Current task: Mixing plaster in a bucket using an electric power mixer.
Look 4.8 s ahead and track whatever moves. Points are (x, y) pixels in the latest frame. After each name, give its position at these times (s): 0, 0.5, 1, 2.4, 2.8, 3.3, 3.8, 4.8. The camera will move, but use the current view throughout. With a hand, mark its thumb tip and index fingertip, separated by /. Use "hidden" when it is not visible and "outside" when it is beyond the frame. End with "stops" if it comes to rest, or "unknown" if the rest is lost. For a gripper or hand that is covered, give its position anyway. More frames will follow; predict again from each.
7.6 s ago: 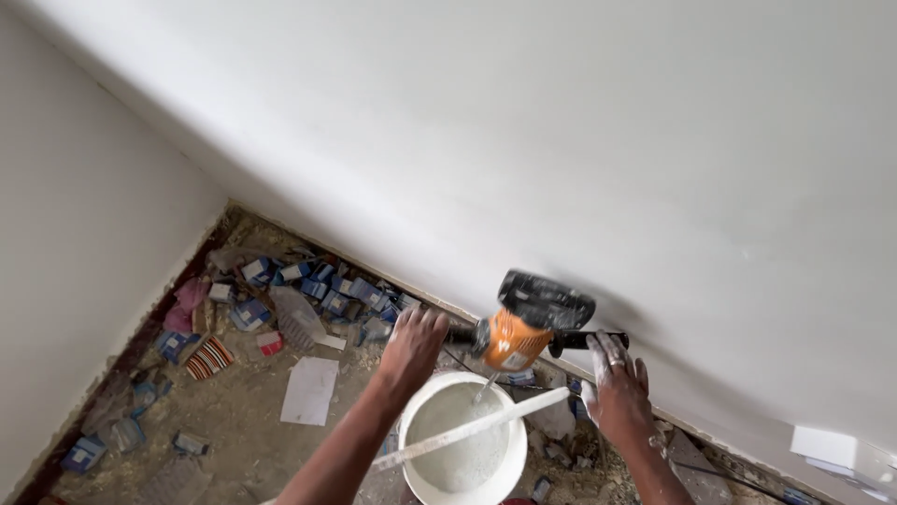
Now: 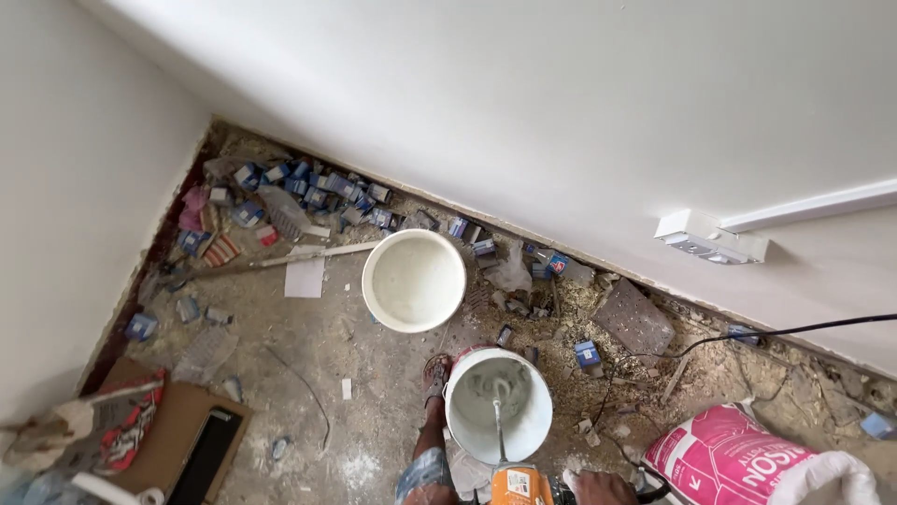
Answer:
orange and black electric power mixer: (519, 487) outside outside (510, 498) (511, 486) (511, 476) stops
left hand: outside outside outside outside outside outside stops

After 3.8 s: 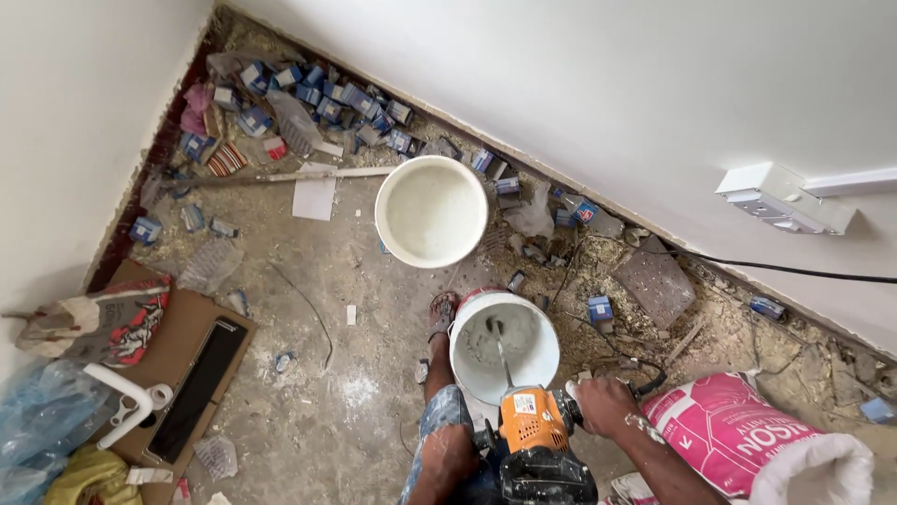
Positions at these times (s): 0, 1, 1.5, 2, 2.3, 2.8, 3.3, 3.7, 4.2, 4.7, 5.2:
orange and black electric power mixer: (531, 422) (530, 423) (536, 438) (546, 423) (539, 407) (533, 406) (545, 423) (555, 440) (561, 449) (550, 455) (544, 458)
left hand: (474, 457)/(466, 450) (472, 453)/(464, 450) (469, 457)/(463, 453) (484, 456)/(477, 450) (486, 450)/(480, 442) (480, 450)/(479, 444) (482, 457)/(477, 452) (489, 463)/(480, 453) (502, 465)/(490, 457) (485, 464)/(474, 453) (478, 464)/(470, 452)
right hand: (595, 415)/(592, 400) (588, 419)/(586, 399) (599, 439)/(601, 431) (607, 421)/(603, 407) (599, 387)/(596, 374) (594, 382)/(589, 363) (601, 420)/(603, 402) (615, 445)/(617, 421) (619, 458)/(623, 433) (619, 473)/(619, 446) (609, 480)/(609, 460)

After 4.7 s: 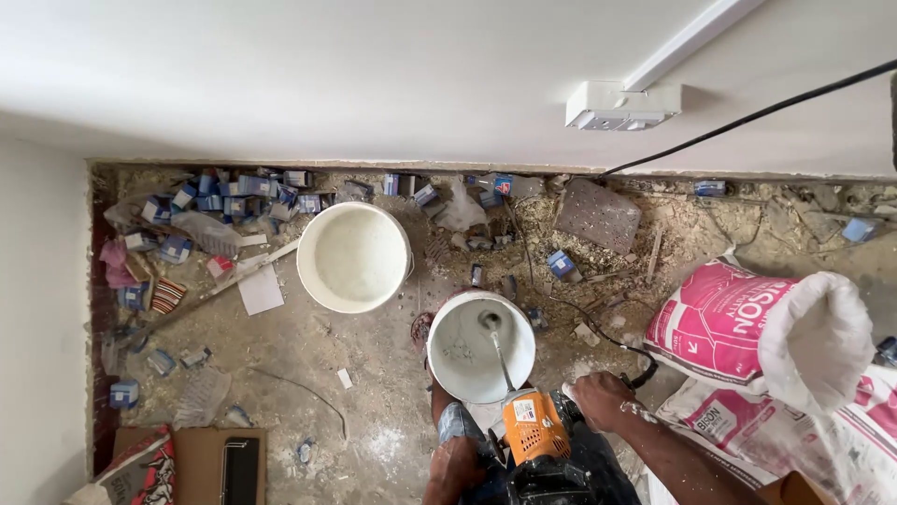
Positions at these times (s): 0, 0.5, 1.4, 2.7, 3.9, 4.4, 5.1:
orange and black electric power mixer: (534, 428) (530, 434) (510, 437) (473, 428) (510, 450) (515, 458) (498, 455)
left hand: (481, 467)/(470, 461) (473, 471)/(463, 463) (451, 474)/(446, 474) (433, 484)/(430, 485) (437, 442)/(431, 440) (444, 449)/(438, 451) (429, 449)/(425, 448)
right hand: (598, 414)/(589, 388) (593, 424)/(588, 405) (567, 415)/(566, 410) (516, 395)/(513, 384) (565, 452)/(566, 446) (567, 454)/(571, 453) (550, 463)/(558, 464)

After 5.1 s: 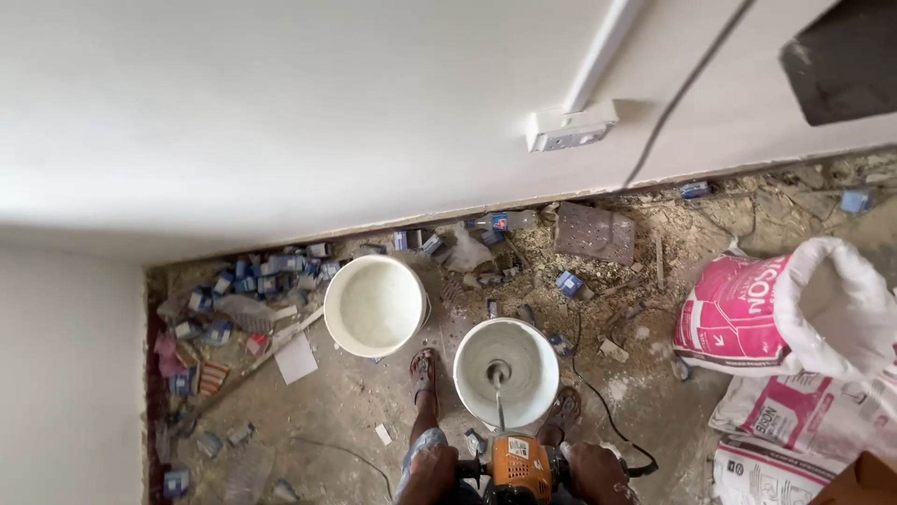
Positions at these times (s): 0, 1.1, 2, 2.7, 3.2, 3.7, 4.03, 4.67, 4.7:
orange and black electric power mixer: (520, 464) (523, 453) (520, 479) (524, 475) (514, 450) (498, 424) (500, 421) (501, 428) (502, 429)
right hand: (573, 466)/(582, 467) (569, 454)/(586, 451) (578, 488)/(579, 478) (582, 474)/(579, 463) (572, 425)/(571, 420) (547, 385)/(537, 373) (552, 384)/(546, 372) (561, 392)/(560, 384) (562, 394)/(561, 386)

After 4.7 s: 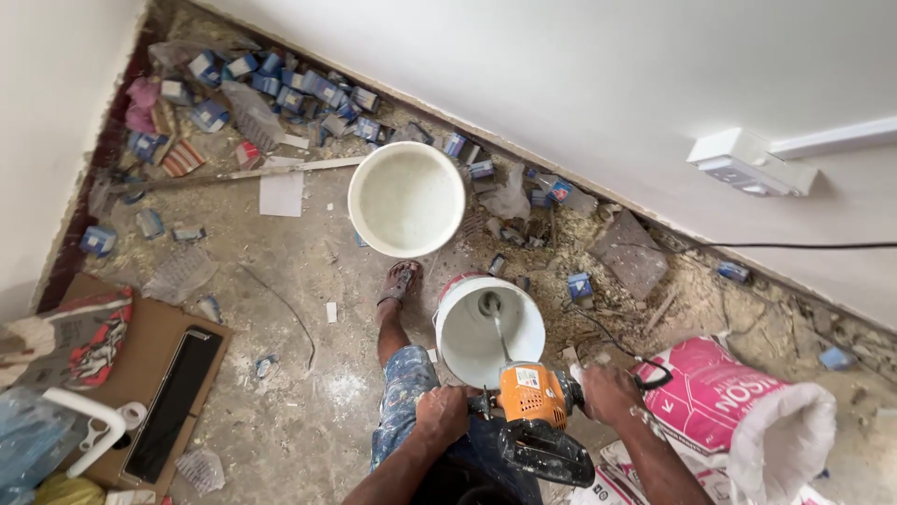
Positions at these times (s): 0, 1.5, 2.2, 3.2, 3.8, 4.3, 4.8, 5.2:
orange and black electric power mixer: (531, 396) (513, 440) (514, 435) (519, 422) (515, 417) (512, 413) (509, 398) (505, 372)
left hand: (468, 413)/(479, 394) (441, 434)/(442, 418) (444, 427)/(442, 413) (452, 422)/(447, 413) (445, 420)/(441, 412) (443, 416)/(440, 410) (440, 413)/(438, 408) (437, 396)/(437, 396)
right hand: (598, 395)/(597, 386) (559, 467)/(573, 467) (562, 454)/(570, 454) (571, 438)/(575, 432) (572, 419)/(575, 416) (570, 427)/(572, 421) (569, 398)/(572, 389) (562, 367)/(565, 353)

